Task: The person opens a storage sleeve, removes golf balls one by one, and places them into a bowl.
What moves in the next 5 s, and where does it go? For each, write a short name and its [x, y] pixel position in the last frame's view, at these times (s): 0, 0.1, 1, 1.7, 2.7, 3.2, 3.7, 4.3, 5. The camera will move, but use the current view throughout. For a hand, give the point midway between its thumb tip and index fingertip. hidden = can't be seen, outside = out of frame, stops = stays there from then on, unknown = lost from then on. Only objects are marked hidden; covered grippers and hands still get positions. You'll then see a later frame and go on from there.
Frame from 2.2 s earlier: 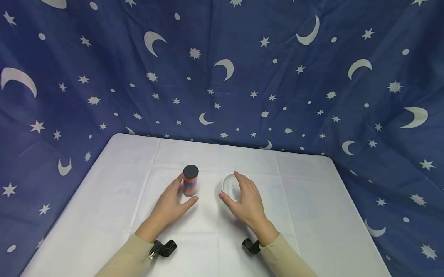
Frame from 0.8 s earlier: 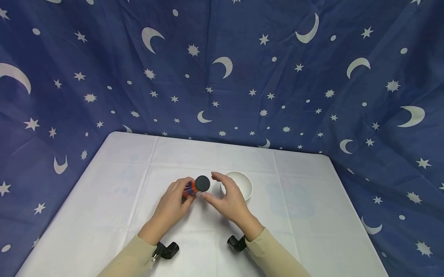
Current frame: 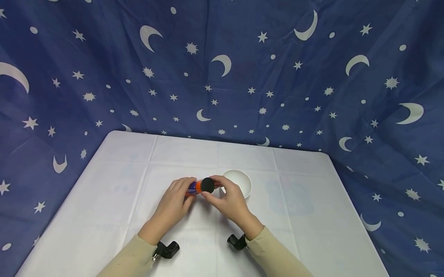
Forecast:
clear plastic storage tube: [194, 188] [194, 188] [193, 187] [192, 192] [188, 189] stops
black round cap: [207, 185] [208, 185] [210, 187] [210, 193] [215, 190] [213, 200] [210, 214] [213, 218] [211, 220]
blue golf ball: [192, 188] [193, 188] [191, 187] [190, 192] [184, 189] [181, 190] stops
orange golf ball: [187, 194] [187, 194] hidden hidden [176, 195] stops
left hand: [194, 187] [196, 188] [195, 185] [194, 192] [189, 190] [187, 190] stops
right hand: [205, 186] [206, 186] [208, 188] [209, 195] [213, 193] [212, 203] [209, 215] [212, 218] [209, 211]

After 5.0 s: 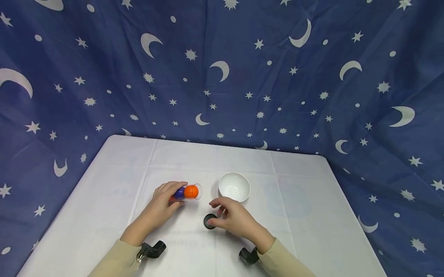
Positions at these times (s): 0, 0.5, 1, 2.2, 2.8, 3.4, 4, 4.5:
orange golf ball: [191, 192] [194, 194] [197, 196] [198, 198] [202, 198] [204, 199] [206, 200] [209, 199]
blue golf ball: [180, 193] [182, 194] [184, 195] [185, 196] [188, 196] stops
right hand: [208, 214] [207, 201] stops

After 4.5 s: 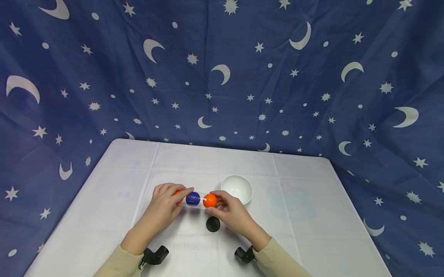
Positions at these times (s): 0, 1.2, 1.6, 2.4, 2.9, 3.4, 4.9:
orange golf ball: [210, 201] [229, 183] [229, 185] [228, 189] [235, 190] stops
blue golf ball: [193, 199] [188, 198] [186, 198] [183, 198] [183, 199] [184, 199] [186, 201]
right hand: [207, 202] [227, 184] [226, 185] [226, 187] [227, 182] [220, 190] [205, 203]

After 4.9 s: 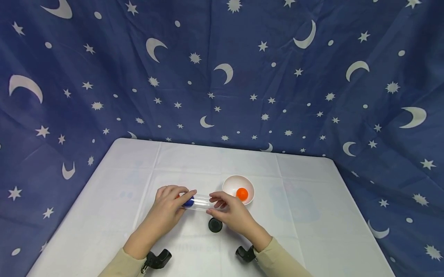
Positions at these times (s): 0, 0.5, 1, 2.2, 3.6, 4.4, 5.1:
blue golf ball: [188, 202] [195, 202] [205, 203] [211, 203] [227, 191] [236, 177] [234, 179]
orange golf ball: hidden [181, 197] [191, 201] [196, 200] [196, 199] [183, 196] hidden
right hand: [207, 204] [207, 204] [208, 204] [209, 204] [224, 191] [234, 176] [231, 179]

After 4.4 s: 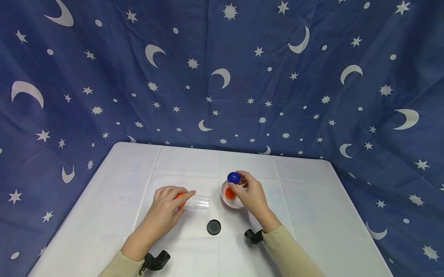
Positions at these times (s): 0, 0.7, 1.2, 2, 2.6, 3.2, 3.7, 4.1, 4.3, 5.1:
blue golf ball: [234, 178] [231, 181] [232, 182] [232, 191] stops
orange golf ball: [181, 199] hidden hidden hidden hidden hidden hidden [180, 198] [181, 198] [194, 202]
right hand: [232, 179] [230, 181] [230, 181] [227, 182] [219, 191] [214, 202] [210, 205] stops

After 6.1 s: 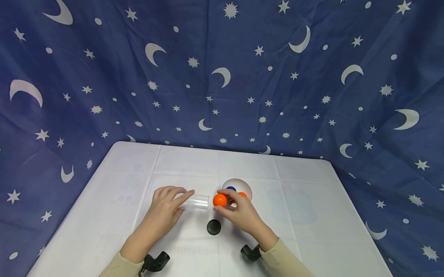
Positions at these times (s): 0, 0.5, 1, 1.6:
orange golf ball: [220, 201] [232, 190] [238, 184] [238, 185]
right hand: [215, 200] [228, 189] [235, 184] [234, 184]

